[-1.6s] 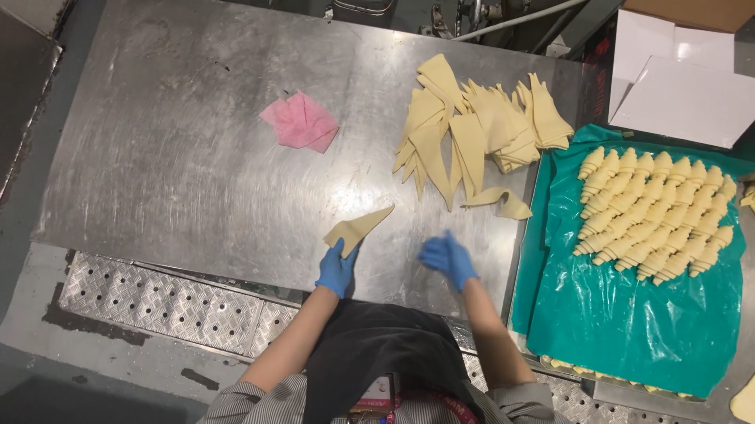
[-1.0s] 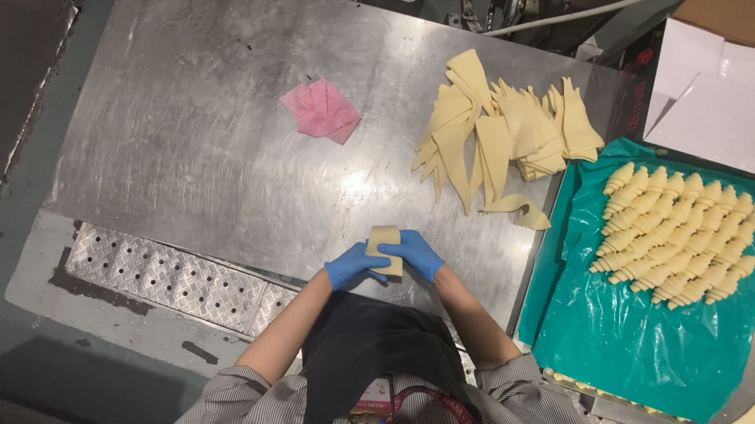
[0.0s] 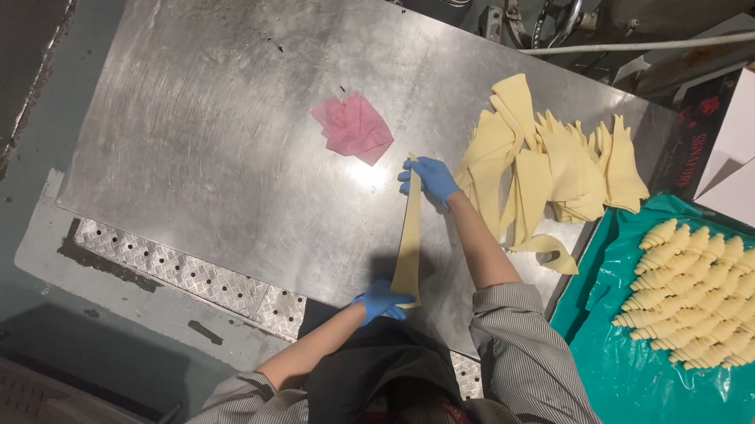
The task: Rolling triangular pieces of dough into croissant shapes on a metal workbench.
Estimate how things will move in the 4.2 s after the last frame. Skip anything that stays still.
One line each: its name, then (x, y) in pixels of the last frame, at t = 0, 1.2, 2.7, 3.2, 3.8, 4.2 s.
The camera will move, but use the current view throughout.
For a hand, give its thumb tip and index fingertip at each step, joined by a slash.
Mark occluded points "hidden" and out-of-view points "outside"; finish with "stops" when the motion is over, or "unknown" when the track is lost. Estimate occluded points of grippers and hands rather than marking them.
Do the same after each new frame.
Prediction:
dough triangle rolled into a croissant: (409, 245) (401, 260) (402, 258) (403, 251) (401, 245) (402, 242)
left hand: (413, 297)/(411, 298) (390, 307)/(377, 303) (396, 306)/(399, 279) (401, 296)/(402, 267) (404, 279)/(406, 253) (405, 262)/(408, 243)
right hand: (412, 162)/(406, 165) (419, 283)/(419, 278) (408, 304)/(406, 280) (403, 293)/(405, 266) (424, 271)/(429, 248) (425, 270)/(430, 247)

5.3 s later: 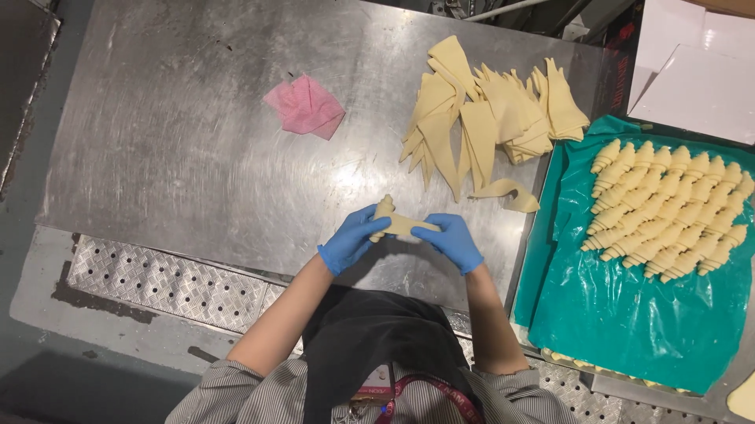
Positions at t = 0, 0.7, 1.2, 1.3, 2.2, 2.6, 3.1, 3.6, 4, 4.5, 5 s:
dough triangle rolled into a croissant: (390, 221) (417, 244) (422, 242) (418, 247) (428, 244) (427, 247) (447, 254) (635, 253) (715, 265) (691, 286) (691, 286)
dough triangle rolled into a croissant: (512, 192) (512, 192) (512, 192) (512, 192) (512, 192) (512, 192) (512, 192) (512, 192) (512, 192) (522, 197) (476, 229)
left hand: (386, 222)/(393, 211) (413, 250)/(417, 225) (428, 257)/(430, 235) (422, 256)/(424, 236) (425, 258)/(430, 236) (424, 254)/(429, 235) (433, 248)/(451, 246) (386, 213)/(395, 219) (371, 223)/(366, 227) (378, 227)/(371, 230) (382, 224)/(387, 222)
right hand: (415, 230)/(419, 235) (446, 249)/(443, 250) (435, 253)/(431, 248) (441, 257)/(438, 250) (444, 256)/(443, 246) (451, 258)/(445, 246) (459, 265)/(462, 237) (629, 251)/(638, 253) (699, 263)/(715, 272) (542, 208)/(559, 192) (491, 216)/(474, 208)

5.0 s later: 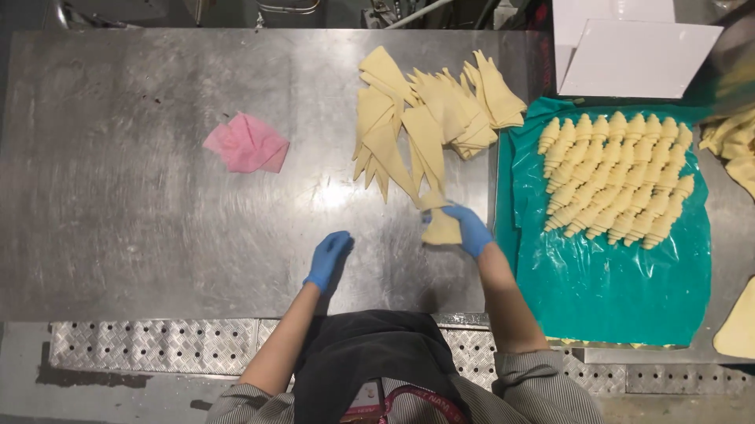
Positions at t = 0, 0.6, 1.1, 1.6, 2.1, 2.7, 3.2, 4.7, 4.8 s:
dough triangle rolled into a croissant: (439, 221) (352, 262) (350, 253) (346, 250) (347, 262) (344, 257) (343, 250) (333, 247) (333, 246)
left hand: (343, 238)/(349, 234) (354, 270)/(361, 267) (355, 278)/(361, 276) (358, 288)/(363, 288) (358, 282)/(363, 280) (355, 291)/(360, 288) (358, 290)/(360, 292) (336, 280)/(335, 277) (334, 285)/(335, 277)
right hand: (445, 209)/(429, 204) (346, 254)/(343, 254) (332, 222)/(329, 224) (311, 194)/(320, 209) (331, 214)/(354, 226) (317, 199)/(313, 204) (310, 165)/(311, 168) (342, 282)/(345, 275) (346, 285)/(343, 272)

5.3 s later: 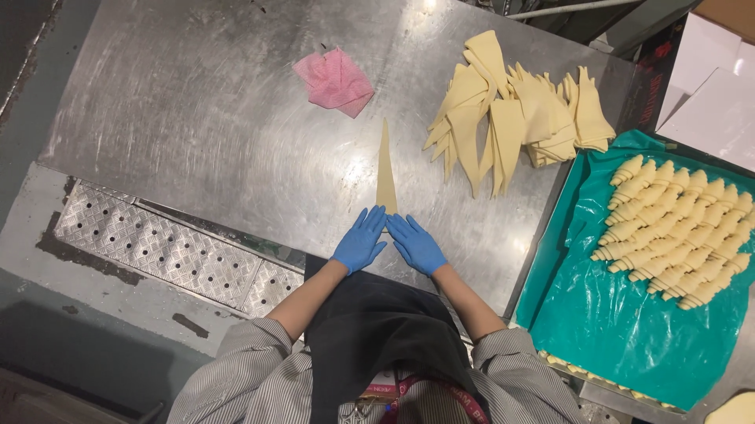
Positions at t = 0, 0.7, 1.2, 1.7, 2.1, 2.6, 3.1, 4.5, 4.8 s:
dough triangle rolled into a croissant: (386, 198) (384, 182) (384, 180) (386, 180) (394, 165) (413, 195) (416, 215) (588, 292) (618, 304)
left hand: (385, 244)/(384, 214) (390, 221)/(387, 193) (396, 217)/(391, 189) (387, 214)/(387, 192) (400, 177)/(397, 169) (414, 195)/(421, 186) (411, 214)/(427, 200) (597, 292)/(602, 281) (613, 290)/(621, 295)
right hand: (396, 244)/(387, 222) (393, 221)/(388, 196) (410, 208)/(414, 186) (412, 208)/(413, 188) (415, 195)/(419, 177) (428, 208)/(425, 212) (441, 227)/(437, 220) (599, 307)/(598, 297) (633, 320)/(644, 290)

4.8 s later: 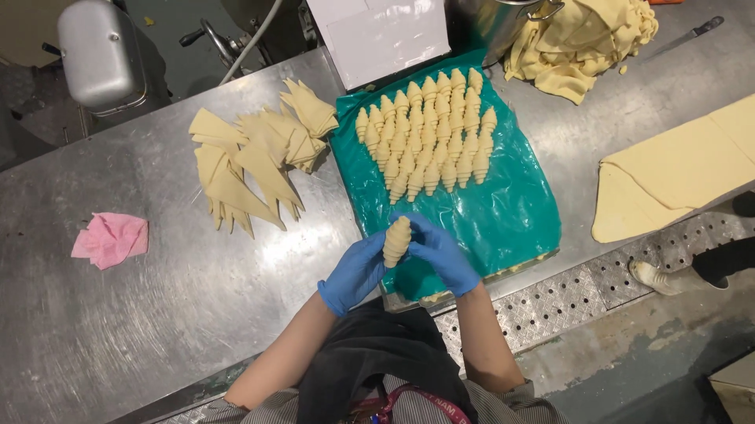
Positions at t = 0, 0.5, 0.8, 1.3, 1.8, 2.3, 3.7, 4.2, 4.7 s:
dough triangle rolled into a croissant: (398, 240) (497, 163) (495, 165) (518, 175) stops
dough triangle rolled into a croissant: (236, 191) (236, 191) (236, 191) (236, 191) (236, 191) (236, 185) (246, 300) (228, 294) (228, 290)
left hand: (380, 235)/(400, 231) (335, 244)/(356, 250) (316, 249)/(337, 253) (277, 256)/(288, 264) (207, 280)/(223, 283) (203, 280)/(223, 282) (262, 315)/(270, 306) (257, 316)/(264, 314) (268, 321)/(273, 320)
right hand: (407, 246)/(402, 217) (488, 167)/(504, 167) (495, 166)/(503, 165) (345, 167)/(345, 160) (294, 196)/(305, 180) (252, 187)/(247, 168) (246, 286)/(244, 289) (204, 266)/(210, 268) (188, 248)/(194, 250)

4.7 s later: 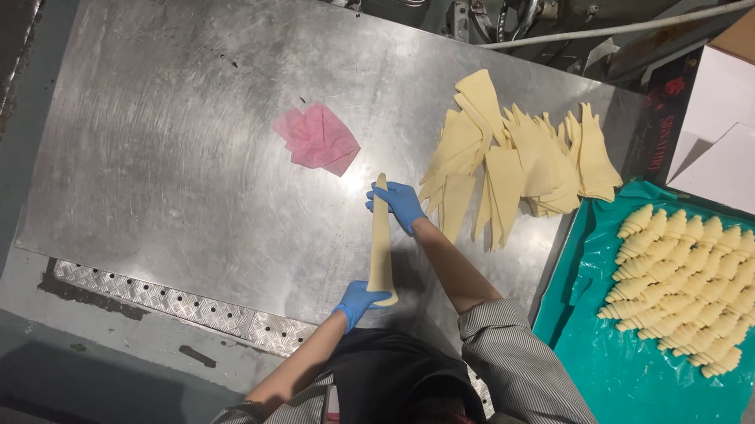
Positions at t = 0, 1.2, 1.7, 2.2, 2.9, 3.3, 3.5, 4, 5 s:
dough triangle rolled into a croissant: (381, 251) (382, 265) (379, 271) (380, 271) (383, 271) (382, 265) (382, 269) (382, 259) (385, 248)
left hand: (388, 293)/(387, 290) (387, 307)/(378, 320) (378, 310)/(376, 300) (378, 297)/(376, 293) (385, 320)/(385, 290) (386, 305)/(385, 276) (384, 316)/(391, 289) (390, 297)/(390, 263) (391, 254)/(390, 248)
right hand: (375, 189)/(372, 187) (392, 208)/(396, 189) (384, 310)/(385, 302) (385, 300)/(390, 294) (394, 315)/(390, 292) (387, 306)/(387, 278) (389, 296)/(388, 271) (392, 295)/(390, 270) (417, 283)/(422, 259)

